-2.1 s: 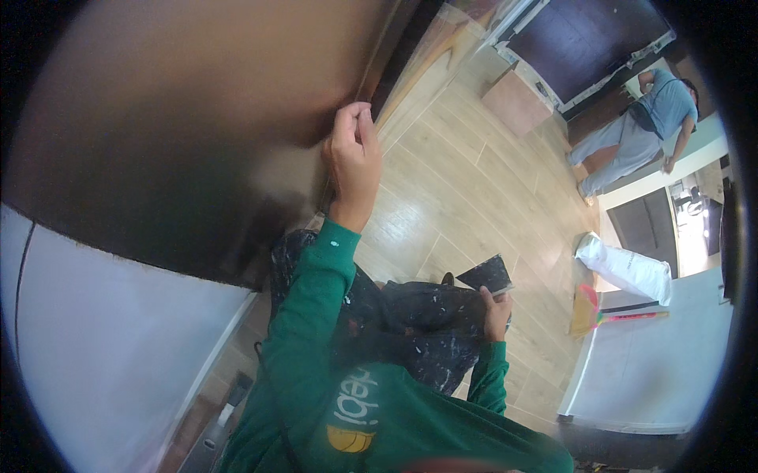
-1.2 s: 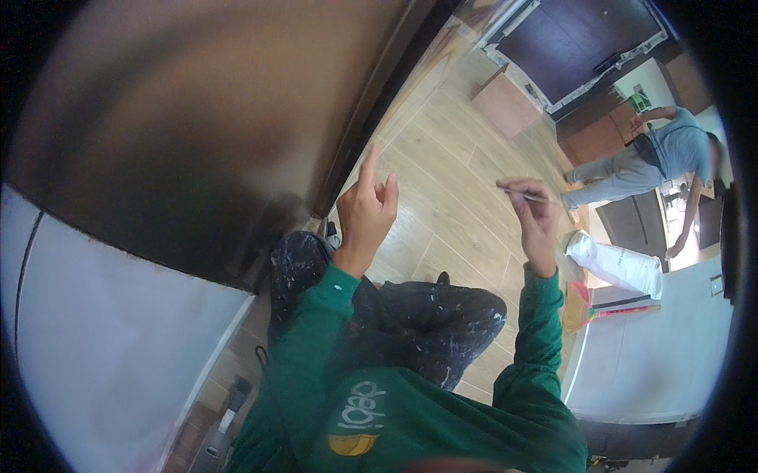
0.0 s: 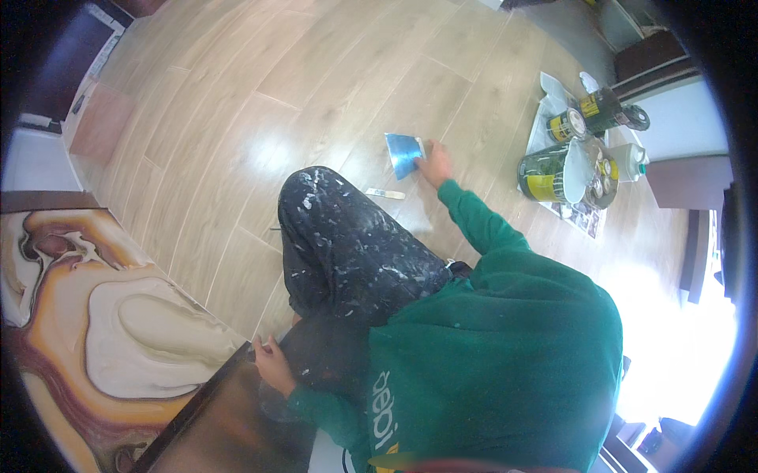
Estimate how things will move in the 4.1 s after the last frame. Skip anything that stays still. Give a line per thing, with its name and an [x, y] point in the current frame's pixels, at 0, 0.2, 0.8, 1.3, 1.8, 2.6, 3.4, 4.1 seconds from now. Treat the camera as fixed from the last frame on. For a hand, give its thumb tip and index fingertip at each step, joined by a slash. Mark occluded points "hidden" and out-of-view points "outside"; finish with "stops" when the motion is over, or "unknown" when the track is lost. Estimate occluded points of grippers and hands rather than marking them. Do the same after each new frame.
narrow blade with taped handle: [385, 193] [382, 193] [299, 145] [209, 354] [168, 409] [159, 416] stops
left hand: [270, 337]/[256, 337] [270, 339]/[258, 338] [257, 321]/[245, 311] [213, 381]/[210, 378] [180, 425]/[179, 431] [176, 430]/[168, 443] [175, 431]/[167, 438] [175, 432]/[170, 436]
right hand: [417, 151]/[424, 142] [395, 195]/[395, 182] [305, 164]/[314, 161] [227, 362]/[218, 368] [290, 263]/[281, 260] stops

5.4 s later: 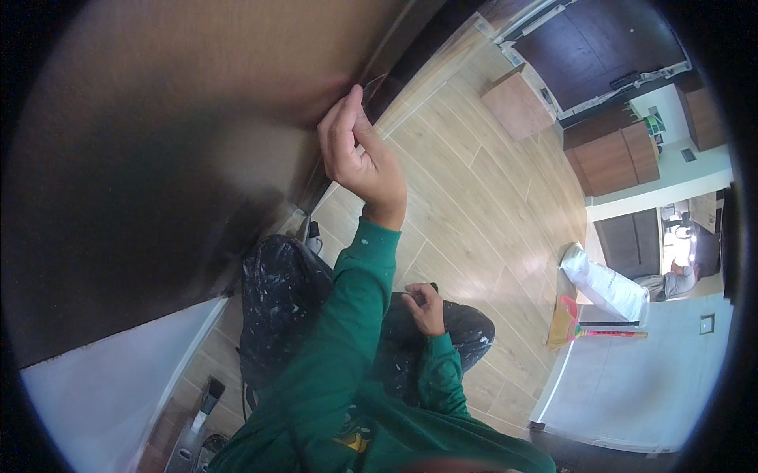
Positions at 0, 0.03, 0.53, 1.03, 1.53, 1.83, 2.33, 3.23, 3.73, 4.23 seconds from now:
narrow blade with taped handle: [370, 85] [368, 82] [367, 81] [368, 81] [366, 82] [356, 128] [460, 246] [450, 281] [456, 282] [510, 89]
left hand: [355, 106]/[353, 85] [355, 105]/[353, 84] [354, 103]/[352, 82] [353, 103]/[353, 82] [351, 104]/[352, 83] [351, 149]/[336, 130] [439, 231]/[440, 222] [366, 92]/[375, 86] [376, 114]/[373, 92] [388, 150]/[367, 110]
right hand: [405, 295]/[410, 287] [405, 294]/[410, 286] [405, 293]/[410, 285] [405, 293]/[410, 285] [406, 294]/[410, 286] [413, 282]/[420, 267] [440, 262]/[428, 252] [439, 292]/[432, 286] [446, 290]/[439, 283] [547, 107]/[532, 72]

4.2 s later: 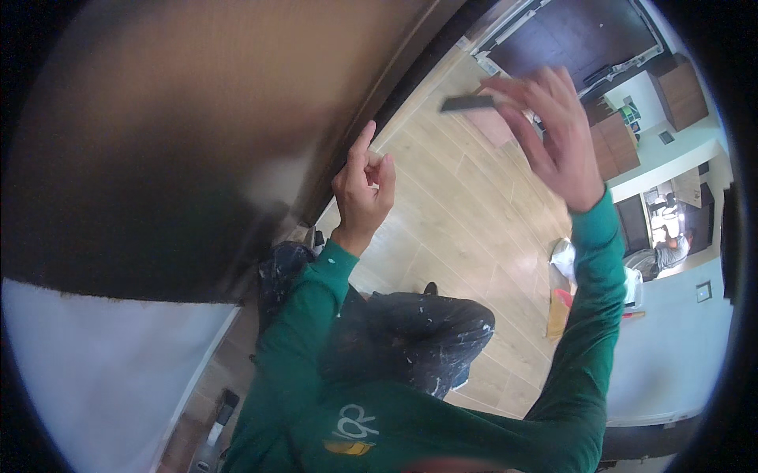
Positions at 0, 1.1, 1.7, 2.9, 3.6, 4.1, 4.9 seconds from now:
narrow blade with taped handle: [483, 102] [388, 81] [387, 84] [390, 81] [385, 79] [383, 80] [482, 259]
left hand: [388, 160]/[370, 127] [369, 164]/[355, 130] [368, 164]/[352, 132] [364, 162]/[351, 131] [362, 157]/[351, 127] [361, 158]/[349, 127] [394, 146]/[376, 98]
right hand: [512, 111]/[499, 87] [410, 69]/[406, 63] [416, 73]/[405, 61] [419, 71]/[416, 63] [417, 72]/[404, 61] [410, 70]/[390, 55] [493, 259]/[490, 256]

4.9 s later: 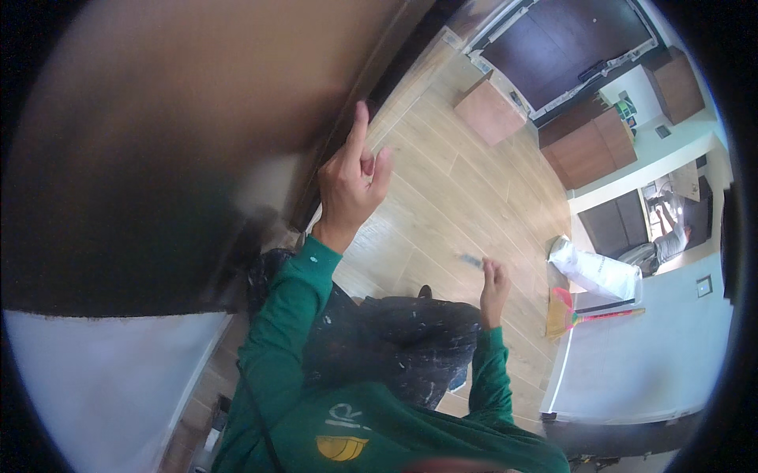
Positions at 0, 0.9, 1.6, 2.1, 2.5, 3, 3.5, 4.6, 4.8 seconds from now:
narrow blade with taped handle: [476, 263] [475, 290] [474, 289] [480, 284] [492, 148] [393, 72] [379, 79] [372, 85] [374, 83]
left hand: [380, 153]/[360, 105] [376, 171]/[351, 116] [391, 159]/[361, 102] [394, 165]/[364, 107] [350, 219]/[343, 207] [359, 228]/[352, 219] stops
right hand: [488, 262]/[484, 260] [486, 293]/[482, 290] [486, 293]/[482, 289] [486, 282]/[482, 279] [505, 154]/[510, 134] [411, 68]/[399, 56] [399, 66]/[382, 57] [397, 71]/[382, 65] [403, 74]/[385, 59]

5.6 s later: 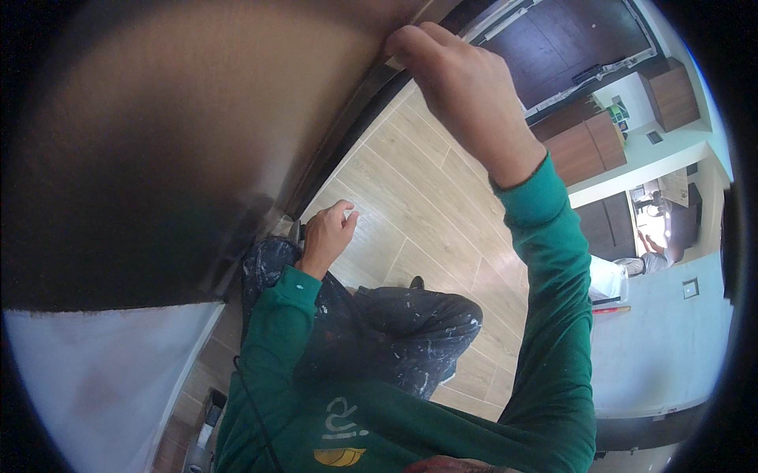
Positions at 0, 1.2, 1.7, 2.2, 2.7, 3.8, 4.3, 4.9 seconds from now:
narrow blade with taped handle: [387, 67] [440, 281] [442, 281] [438, 282] [437, 283] stops
left hand: [356, 214]/[349, 206] [405, 145]/[381, 94] [389, 134]/[365, 103] [396, 136]/[365, 103] [401, 136]/[373, 95] [375, 150]/[351, 82] [371, 145]/[343, 76] [391, 161]/[370, 106]
right hand: [412, 61]/[396, 49] [451, 284]/[451, 280] [453, 285]/[453, 280] [450, 286]/[450, 281] [449, 286]/[449, 281] [441, 289]/[440, 283] stops

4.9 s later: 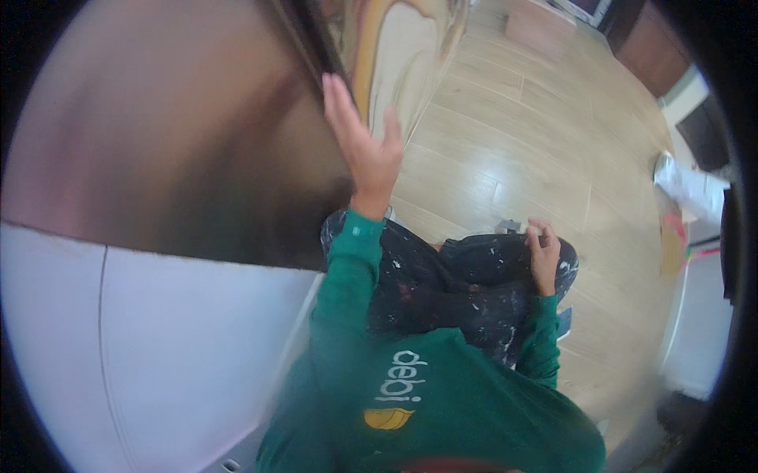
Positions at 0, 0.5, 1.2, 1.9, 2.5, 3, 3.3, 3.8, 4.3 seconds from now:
narrow blade with taped handle: [520, 227] [520, 228] [523, 223] [513, 222] [507, 214] [432, 179] [379, 178] [358, 144] [358, 139]
left hand: [389, 113]/[336, 83] [415, 147]/[362, 137] [410, 173]/[385, 175] [411, 173]/[369, 163] [401, 148]/[359, 133] [395, 182]/[386, 172] [379, 179]/[382, 180] [361, 152]/[360, 147] [363, 147]/[361, 141]
right hand: [530, 230]/[530, 221] [532, 228]/[533, 222] [535, 223]/[535, 216] [528, 226]/[527, 219] [516, 219]/[515, 212] [435, 197]/[439, 193] [393, 199]/[398, 185] [444, 237]/[447, 232] [443, 237]/[446, 230]

